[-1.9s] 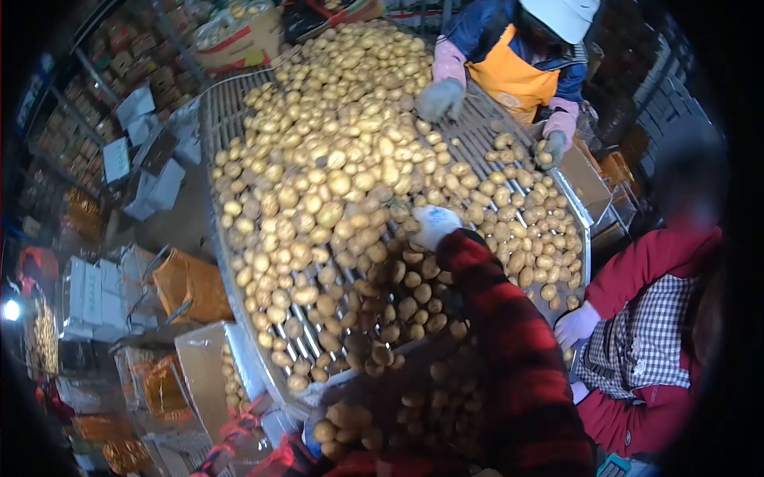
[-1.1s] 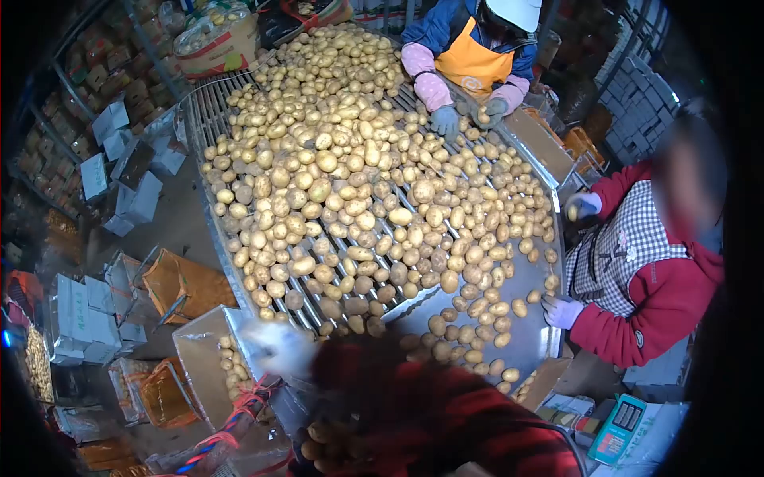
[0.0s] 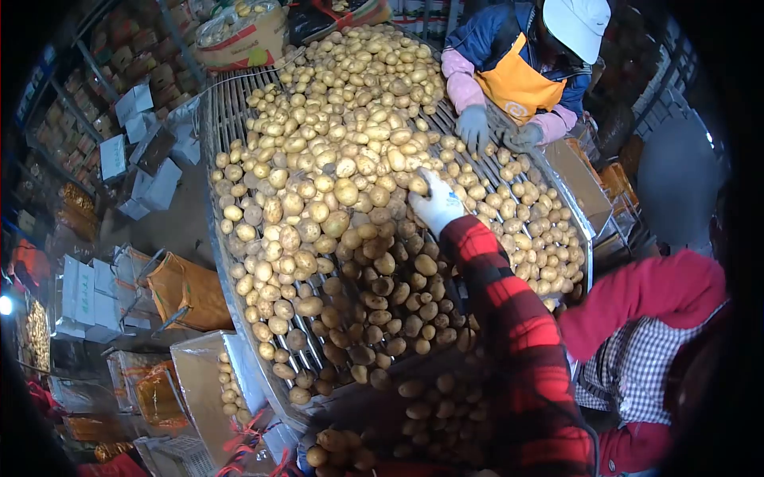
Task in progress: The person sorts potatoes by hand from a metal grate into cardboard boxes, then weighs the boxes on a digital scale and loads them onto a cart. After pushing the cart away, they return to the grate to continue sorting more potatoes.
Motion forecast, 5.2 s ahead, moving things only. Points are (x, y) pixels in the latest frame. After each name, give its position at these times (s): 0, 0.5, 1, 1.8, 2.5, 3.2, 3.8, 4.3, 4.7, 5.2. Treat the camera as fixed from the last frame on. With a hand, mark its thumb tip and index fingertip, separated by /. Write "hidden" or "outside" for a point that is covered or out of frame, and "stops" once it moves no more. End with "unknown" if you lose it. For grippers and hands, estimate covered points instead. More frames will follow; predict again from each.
handful of yellow potatoes: (339, 451) (338, 455) (331, 451) outside outside outside outside outside hidden hidden
pair of large yellow potatoes: (418, 186) (391, 186) (370, 288) (330, 458) (167, 461) hidden hidden hidden hidden hidden
left hand: (346, 451)/(329, 436) (346, 451)/(325, 437) (337, 449)/(315, 438) outside outside outside (363, 476)/(374, 467) outside (529, 454)/(533, 463) (421, 413)/(438, 409)
right hand: (412, 194)/(419, 171) (387, 200)/(393, 175) (378, 186)/(376, 184) (340, 474)/(321, 458) (169, 466)/(157, 453) (331, 433)/(334, 420) (416, 410)/(422, 388) outside outside (429, 429)/(436, 415)

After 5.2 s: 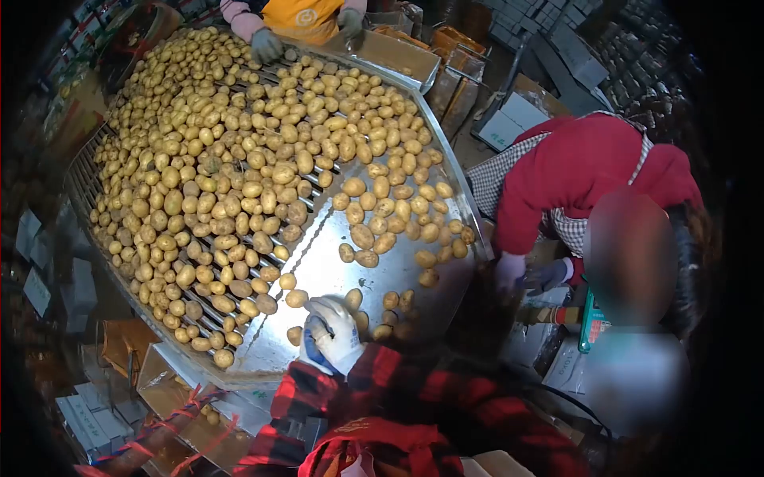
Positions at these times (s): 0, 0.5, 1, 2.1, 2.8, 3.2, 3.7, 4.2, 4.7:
handful of yellow potatoes: hidden hidden hidden hidden hidden (220, 366) (214, 350) (229, 387) (242, 408)
left hand: (316, 315)/(329, 303) (290, 323)/(289, 311) (269, 291)/(281, 283) (225, 364)/(237, 349) (198, 333)/(208, 316) (200, 349)/(214, 334) (190, 339)/(207, 320) (216, 374)/(221, 367) (252, 407)/(243, 397)
right hand: (314, 321)/(310, 305) (369, 203)/(369, 196) (253, 215)/(245, 198) (214, 317)/(203, 310) (137, 283)/(127, 274) (206, 264)/(200, 250) (219, 285)/(209, 275) (192, 275)/(179, 273) (244, 342)/(228, 328)

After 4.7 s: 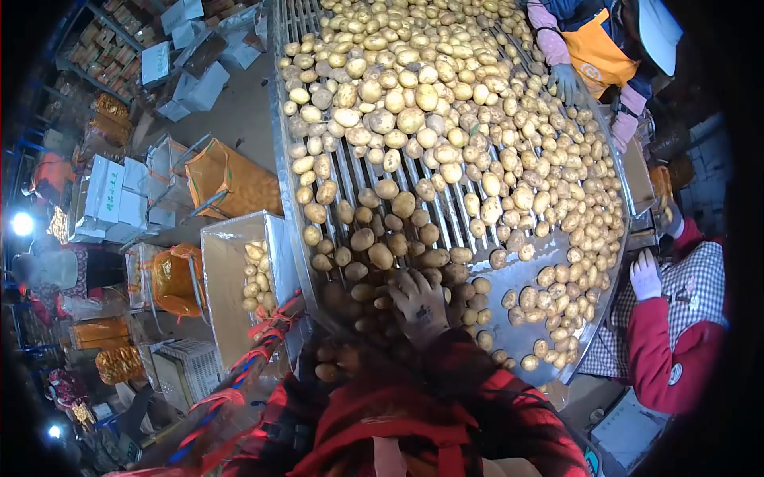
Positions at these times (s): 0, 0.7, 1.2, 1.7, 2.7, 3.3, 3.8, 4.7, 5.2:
handful of yellow potatoes: (335, 361) (355, 342) (389, 347) (400, 344) hidden hidden hidden hidden hidden
handful of yellow potatoes: hidden hidden hidden hidden hidden hidden (552, 353) (510, 305) (525, 291)
left hand: (348, 369)/(344, 353) (360, 316)/(374, 303) (372, 309)/(400, 297) (404, 316)/(425, 306) (522, 414)/(520, 415) (486, 368)/(488, 367) (543, 342)/(548, 346) (508, 275)/(526, 294) (526, 260)/(538, 270)
right hand: (386, 305)/(381, 281) (389, 321)/(386, 307) (440, 163)/(450, 136) (517, 254)/(526, 236) (499, 453)/(508, 450) (553, 364)/(554, 367) (565, 349)/(578, 337) (540, 283)/(546, 268) (570, 274)/(575, 260)

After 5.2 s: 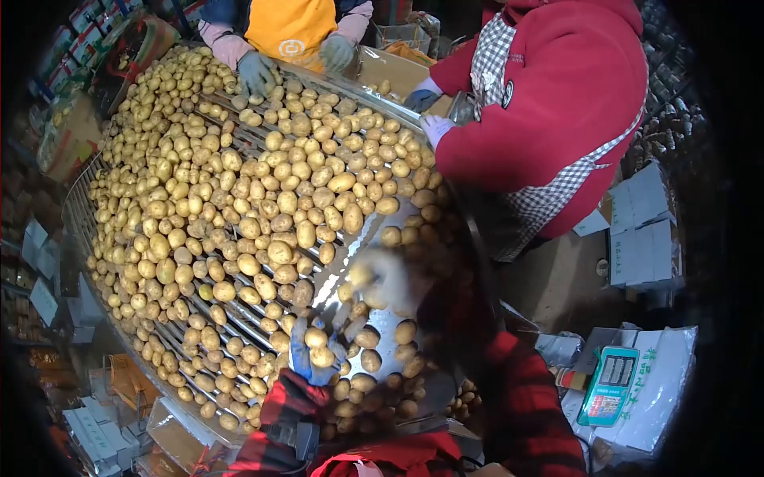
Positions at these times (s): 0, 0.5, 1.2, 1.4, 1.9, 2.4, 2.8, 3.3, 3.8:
handful of yellow potatoes: (319, 348) (314, 345) (304, 350) (364, 381) hidden hidden hidden hidden hidden
small handful of yellow potatoes: hidden hidden hidden hidden hidden hidden (311, 458) outside outside
left hand: (298, 321)/(318, 319) (287, 319)/(313, 308) (280, 334)/(308, 321) (353, 359)/(385, 348) (452, 430)/(460, 421) (329, 468)/(342, 458) (297, 443)/(308, 434) (292, 475)/(291, 455) outside/(284, 474)
right hand: (363, 288)/(360, 266) (380, 204)/(382, 191) (388, 224)/(387, 203) (432, 362)/(420, 348) (470, 420)/(479, 404) (330, 380)/(331, 368) (299, 456)/(290, 443) (272, 444)/(256, 435) (262, 369)/(249, 353)

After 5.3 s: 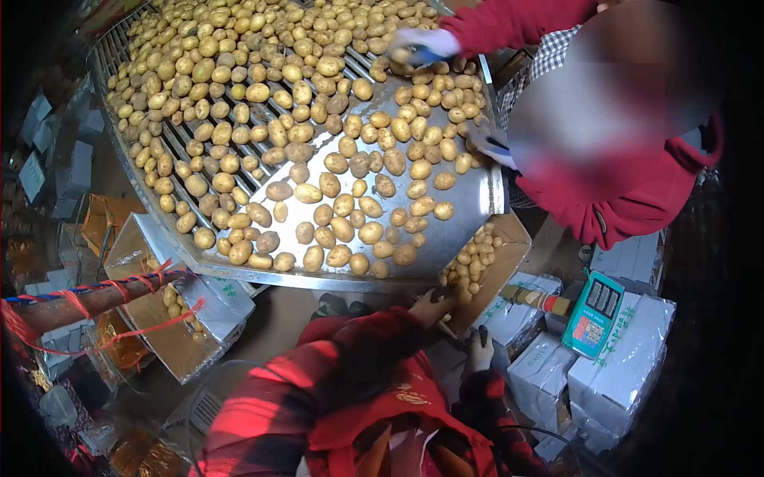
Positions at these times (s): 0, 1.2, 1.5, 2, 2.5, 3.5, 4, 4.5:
left hand: (452, 303)/(453, 302) (282, 327)/(293, 325) (280, 322)/(291, 320) (287, 323)/(297, 317) (284, 310)/(296, 305) (275, 249)/(276, 235) (250, 201)/(254, 191) (210, 134)/(220, 117)
right hand: (467, 332)/(472, 323) (365, 294)/(373, 276) (390, 263)/(390, 249) (397, 262)/(391, 252) (367, 228)/(367, 214) (288, 75)/(286, 73) (249, 33)/(246, 23) (260, 22)/(259, 17)

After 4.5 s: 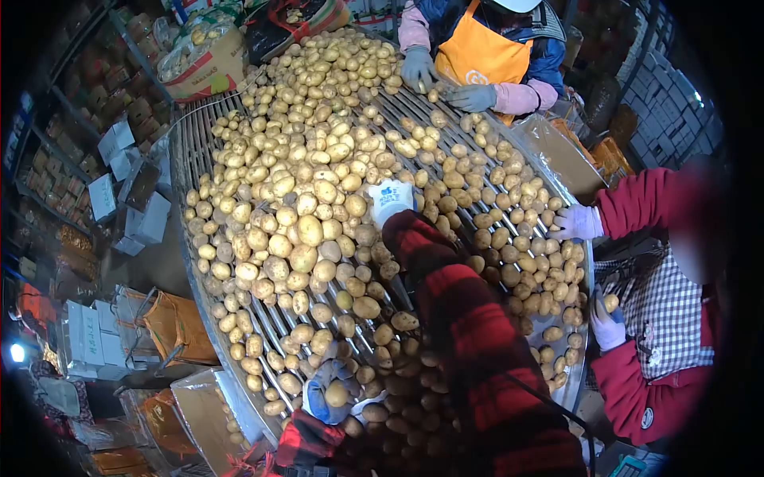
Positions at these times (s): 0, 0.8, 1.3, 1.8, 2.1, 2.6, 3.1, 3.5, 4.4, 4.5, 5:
handful of yellow potatoes: (338, 392) (328, 353) (346, 374) (374, 389) (371, 394) (391, 376) (359, 350) (337, 363) outside hidden hidden
left hand: (315, 365)/(327, 347) (318, 333)/(329, 331) (321, 348)/(339, 344) (345, 361)/(369, 352) (348, 361)/(371, 351) (359, 347)/(381, 334) (327, 335)/(349, 320) (309, 346)/(331, 323) outside outside/(531, 466) (341, 460)/(342, 446)
right hand: (372, 201)/(372, 191) (353, 285)/(342, 263) (363, 306)/(353, 286) (427, 265)/(424, 247) (444, 237)/(456, 225) (417, 252)/(419, 228) (420, 184)/(418, 173) (439, 245)/(433, 235) outside outside (420, 428)/(426, 408)

